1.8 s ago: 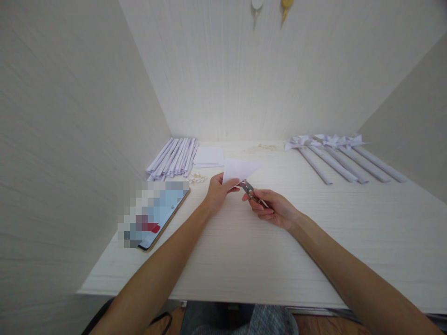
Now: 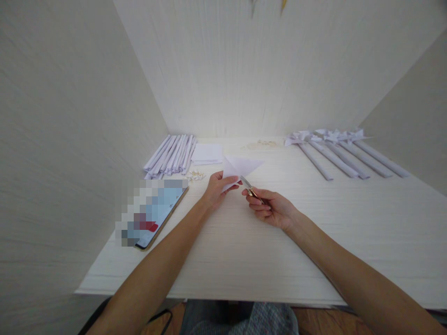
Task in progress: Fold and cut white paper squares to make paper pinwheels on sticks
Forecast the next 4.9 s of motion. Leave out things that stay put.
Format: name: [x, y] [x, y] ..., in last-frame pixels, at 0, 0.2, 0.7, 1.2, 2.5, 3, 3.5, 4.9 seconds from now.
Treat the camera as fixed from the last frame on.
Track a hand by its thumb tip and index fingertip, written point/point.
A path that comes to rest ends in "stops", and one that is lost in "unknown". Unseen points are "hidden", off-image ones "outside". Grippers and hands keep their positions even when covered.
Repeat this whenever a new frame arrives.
small metal thread snips: [251, 191] [252, 191] [251, 191] [251, 191] [245, 145] stops
left hand: [240, 178]/[239, 175] [240, 178]/[238, 175] [240, 178]/[238, 175] [240, 178]/[238, 175] [234, 170]/[234, 171] stops
right hand: [249, 190]/[245, 194] [249, 190]/[245, 194] [249, 190]/[244, 193] [249, 190]/[244, 193] [244, 146]/[245, 147] stops

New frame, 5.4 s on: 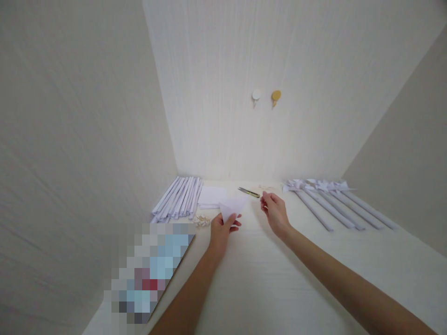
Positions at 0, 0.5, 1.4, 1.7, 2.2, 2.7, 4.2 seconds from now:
white creased paper square: [233, 206] [251, 221] [256, 232] [256, 233] [254, 229] [253, 230] [247, 222]
left hand: [238, 213]/[236, 215] [249, 229]/[248, 232] [254, 246]/[252, 231] [250, 237]/[249, 231] [247, 225]/[246, 225] [247, 227]/[249, 224] [244, 219]/[242, 213]
right hand: [260, 190]/[259, 201] [271, 218]/[263, 229] [260, 227]/[259, 226] [262, 224]/[258, 225] [265, 222]/[260, 223] [264, 223]/[258, 223] [262, 221]/[264, 229]

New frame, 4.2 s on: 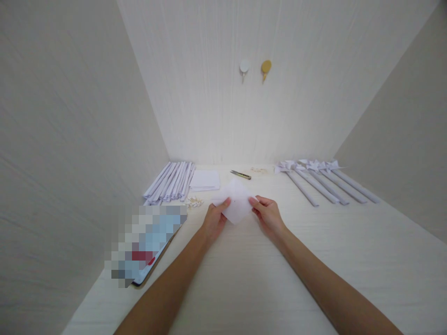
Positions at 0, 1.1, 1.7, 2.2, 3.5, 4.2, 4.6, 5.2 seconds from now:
white creased paper square: [235, 201] [234, 194] [245, 207] [248, 196] [218, 195] [217, 192] [216, 192] [235, 201]
small metal thread snips: [241, 175] [241, 175] [241, 175] [241, 175] [240, 174] [239, 173] [247, 166] [264, 207]
left hand: [232, 198]/[232, 193] [238, 201]/[238, 199] [242, 209]/[240, 212] [217, 192]/[221, 195] [217, 193]/[218, 189] [216, 191]/[216, 189] [214, 191]/[215, 188] [233, 199]/[233, 200]
right hand: [248, 199]/[251, 206] [249, 201]/[252, 205] [251, 201]/[251, 201] [255, 197]/[256, 195] [244, 177]/[245, 180] [239, 175]/[242, 176] [242, 168]/[245, 169] [248, 208]/[256, 217]

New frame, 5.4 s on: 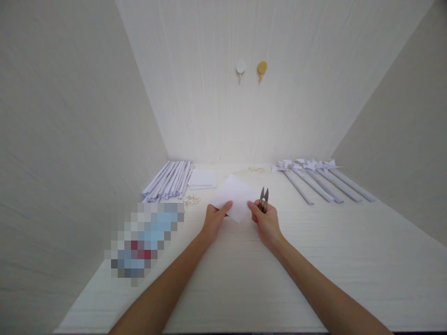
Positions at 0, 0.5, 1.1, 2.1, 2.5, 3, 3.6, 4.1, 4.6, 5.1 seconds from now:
white creased paper square: [233, 197] [229, 181] [232, 175] [236, 175] stops
small metal thread snips: [263, 202] [259, 200] [250, 206] [246, 205] stops
left hand: [233, 200]/[233, 200] [229, 185]/[227, 188] [233, 177]/[231, 181] [236, 179]/[235, 183] stops
right hand: [247, 201]/[255, 210] [258, 193]/[249, 200] [248, 200]/[241, 209] [243, 203]/[243, 217] stops

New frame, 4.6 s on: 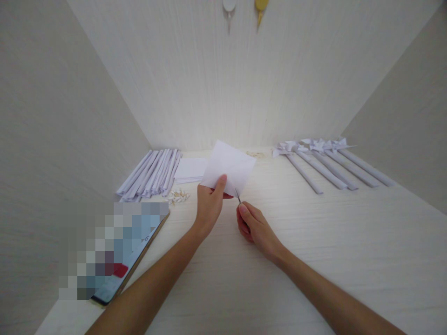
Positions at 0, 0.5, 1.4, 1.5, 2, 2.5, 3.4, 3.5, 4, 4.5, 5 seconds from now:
white creased paper square: [228, 168] [228, 168] [228, 169] [228, 169] [230, 168] [233, 170] [234, 172] [234, 172] [235, 173] stops
left hand: [228, 175]/[228, 179] [228, 175]/[228, 180] [229, 175]/[228, 180] [229, 175]/[228, 180] [230, 175]/[230, 179] [231, 177]/[232, 179] [232, 179]/[233, 184] [232, 179]/[233, 185] [234, 180]/[234, 186] stops

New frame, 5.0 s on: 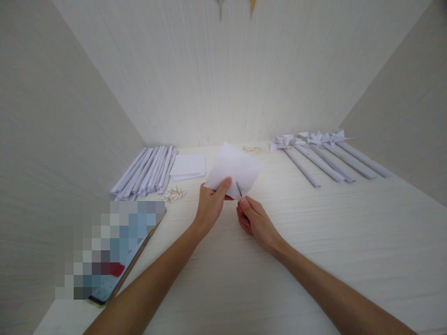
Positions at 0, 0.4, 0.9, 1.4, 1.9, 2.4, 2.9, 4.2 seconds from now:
white creased paper square: [233, 170] [233, 170] [235, 171] [235, 171] [235, 172] [235, 173] [234, 173] [231, 179]
small metal thread snips: [242, 196] [242, 196] [242, 195] [243, 196] [242, 195] [243, 195] [242, 195] [272, 184]
right hand: [238, 195]/[243, 214] [238, 195]/[242, 214] [239, 194]/[243, 214] [239, 194]/[242, 213] [238, 194]/[241, 211] [239, 194]/[243, 211] [239, 194]/[243, 212] [270, 180]/[260, 187]

